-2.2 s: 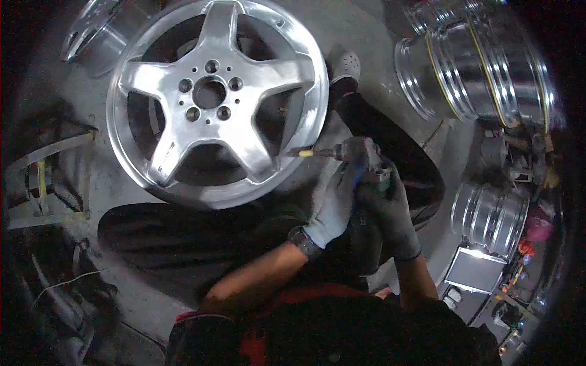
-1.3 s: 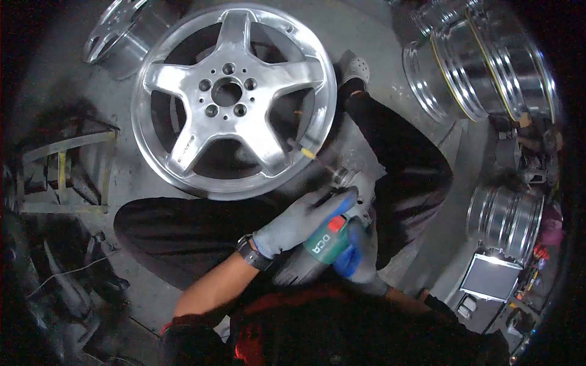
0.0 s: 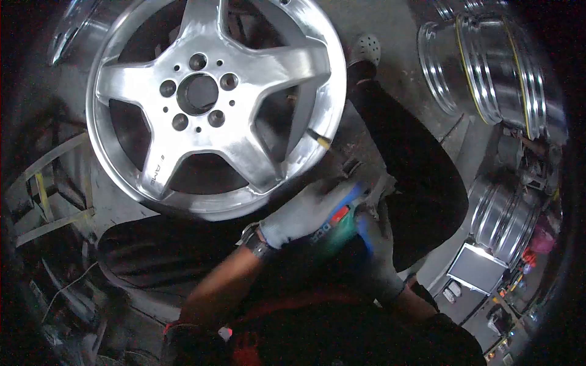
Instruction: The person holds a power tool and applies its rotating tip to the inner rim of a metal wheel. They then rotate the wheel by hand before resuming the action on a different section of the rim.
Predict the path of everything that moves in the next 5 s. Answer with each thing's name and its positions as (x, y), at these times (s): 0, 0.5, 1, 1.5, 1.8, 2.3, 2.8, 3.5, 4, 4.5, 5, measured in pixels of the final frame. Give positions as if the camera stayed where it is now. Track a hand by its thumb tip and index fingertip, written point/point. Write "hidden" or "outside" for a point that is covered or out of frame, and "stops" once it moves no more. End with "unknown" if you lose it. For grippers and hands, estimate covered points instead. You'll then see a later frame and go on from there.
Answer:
green angle grinder with polishing tip: (344, 218) (339, 217) (336, 210) (335, 204) (339, 200) (328, 217) (322, 224) (335, 208) (347, 184) (315, 222) (348, 198)
left hand: (346, 198)/(350, 181) (329, 202)/(342, 178) (326, 188)/(336, 168) (326, 185)/(331, 157) (329, 189)/(335, 155) (319, 208)/(327, 170) (316, 214)/(325, 182) (325, 198)/(338, 161) (333, 173)/(343, 132) (311, 205)/(320, 176) (331, 183)/(348, 153)
right hand: (355, 215)/(367, 188) (346, 218)/(358, 191) (345, 207)/(358, 178) (343, 198)/(356, 169) (344, 196)/(354, 169) (332, 216)/(345, 187) (329, 224)/(343, 200) (343, 205)/(360, 178) (359, 177)/(367, 151) (323, 223)/(336, 195) (360, 194)/(375, 169)

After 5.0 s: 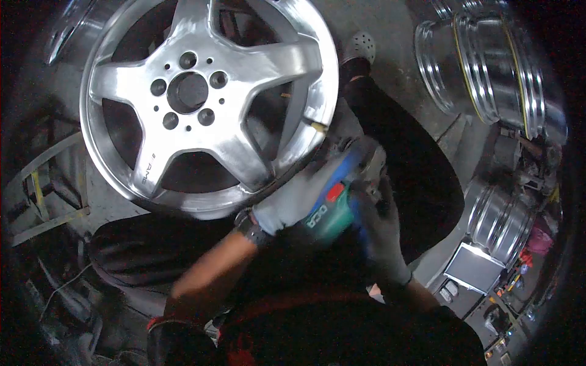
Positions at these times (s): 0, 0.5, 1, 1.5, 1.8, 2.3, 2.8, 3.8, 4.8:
green angle grinder with polishing tip: (340, 198) (344, 198) (320, 226) (320, 223) (311, 226) (312, 221) (322, 208) (309, 220) (319, 206)
left hand: (323, 182)/(340, 151) (333, 183)/(353, 151) (311, 216)/(322, 184) (312, 209)/(323, 178) (307, 214)/(316, 180) (305, 208)/(313, 175) (310, 186)/(324, 158) (302, 204)/(311, 173) (309, 186)/(320, 156)
right hand: (352, 194)/(368, 168) (358, 196)/(370, 171) (329, 229)/(339, 202) (328, 226)/(342, 197) (318, 228)/(333, 199) (315, 221)/(334, 193) (328, 200)/(345, 178) (314, 221)/(332, 196) (327, 200)/(346, 175)

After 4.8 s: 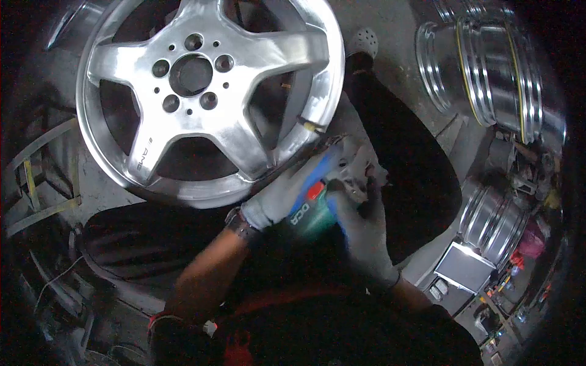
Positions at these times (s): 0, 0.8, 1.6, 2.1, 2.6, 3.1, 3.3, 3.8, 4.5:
green angle grinder with polishing tip: (322, 196) (329, 208) (331, 215) (333, 216) (339, 212) (335, 222) (331, 225) (338, 224) (322, 236)
left hand: (311, 175)/(324, 146) (319, 194)/(339, 163) (320, 203)/(346, 169) (327, 204)/(349, 175) (329, 204)/(353, 171) (326, 208)/(345, 178) (324, 213)/(347, 184) (329, 211)/(352, 181) (317, 227)/(332, 192)
right hand: (333, 189)/(350, 166) (345, 202)/(346, 181) (343, 215)/(345, 195) (347, 219)/(348, 193) (352, 212)/(353, 190) (349, 223)/(350, 198) (341, 229)/(347, 204) (351, 224)/(358, 200) (333, 239)/(343, 212)

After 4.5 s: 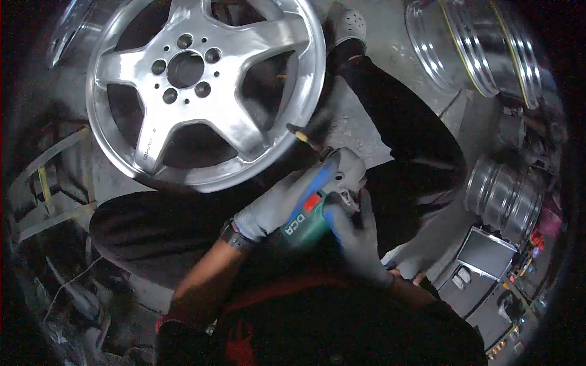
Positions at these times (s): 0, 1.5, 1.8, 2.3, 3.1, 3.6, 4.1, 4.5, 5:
green angle grinder with polishing tip: (318, 206) (313, 209) (306, 217) (309, 213) (305, 211) (306, 208) (305, 207) (303, 206) (309, 197)
left hand: (313, 198)/(325, 160) (306, 200)/(318, 164) (305, 205)/(318, 166) (306, 200)/(319, 165) (306, 200)/(319, 164) (306, 192)/(317, 162) (302, 194)/(312, 161) (301, 195)/(312, 159) (301, 186)/(315, 153)
right hand: (326, 204)/(338, 180) (323, 211)/(336, 180) (314, 217)/(327, 187) (320, 210)/(328, 188) (313, 211)/(321, 188) (318, 206)/(330, 182) (314, 206)/(324, 183) (313, 205)/(322, 181) (309, 208)/(329, 177)

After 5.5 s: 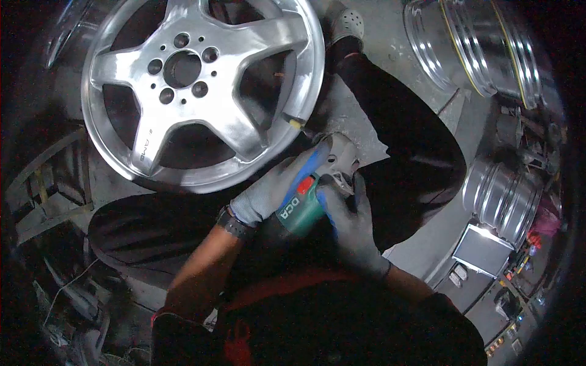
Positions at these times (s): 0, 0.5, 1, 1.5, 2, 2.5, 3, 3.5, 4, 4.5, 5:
green angle grinder with polishing tip: (310, 190) (317, 185) (316, 188) (315, 184) (317, 178) (317, 179) (321, 180) (322, 179) (329, 180) (336, 178) (330, 182)
left hand: (303, 176)/(313, 145) (309, 173)/(319, 139) (311, 176)/(321, 140) (308, 173)/(319, 135) (311, 170)/(321, 129) (310, 168)/(320, 134) (313, 174)/(324, 134) (318, 169)/(334, 130) (324, 173)/(341, 130) (332, 172)/(350, 130) (328, 175)/(345, 133)
right hand: (322, 191)/(335, 170) (327, 185)/(339, 160) (324, 189)/(333, 164) (319, 195)/(331, 160) (321, 184)/(338, 156) (320, 196)/(332, 160) (329, 186)/(341, 161) (323, 193)/(335, 160) (326, 195)/(344, 158) (348, 176)/(351, 155) (344, 181)/(344, 159)

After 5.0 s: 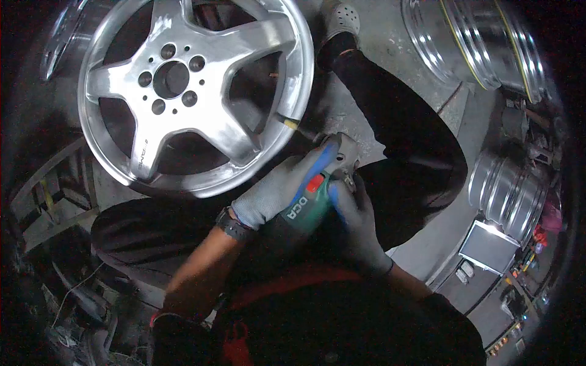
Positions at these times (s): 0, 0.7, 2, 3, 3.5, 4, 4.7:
green angle grinder with polishing tip: (320, 188) (315, 198) (328, 192) (313, 202) (297, 222) (312, 199) (295, 217)
left hand: (318, 180)/(334, 137) (307, 190)/(320, 150) (320, 178)/(340, 141) (314, 192)/(326, 151) (292, 208)/(302, 174) (308, 182)/(318, 151) (293, 201)/(303, 170)
right hand: (332, 187)/(336, 164) (325, 196)/(330, 172) (331, 202)/(345, 172) (318, 212)/(334, 181) (306, 224)/(318, 195) (322, 203)/(335, 174) (300, 224)/(320, 190)

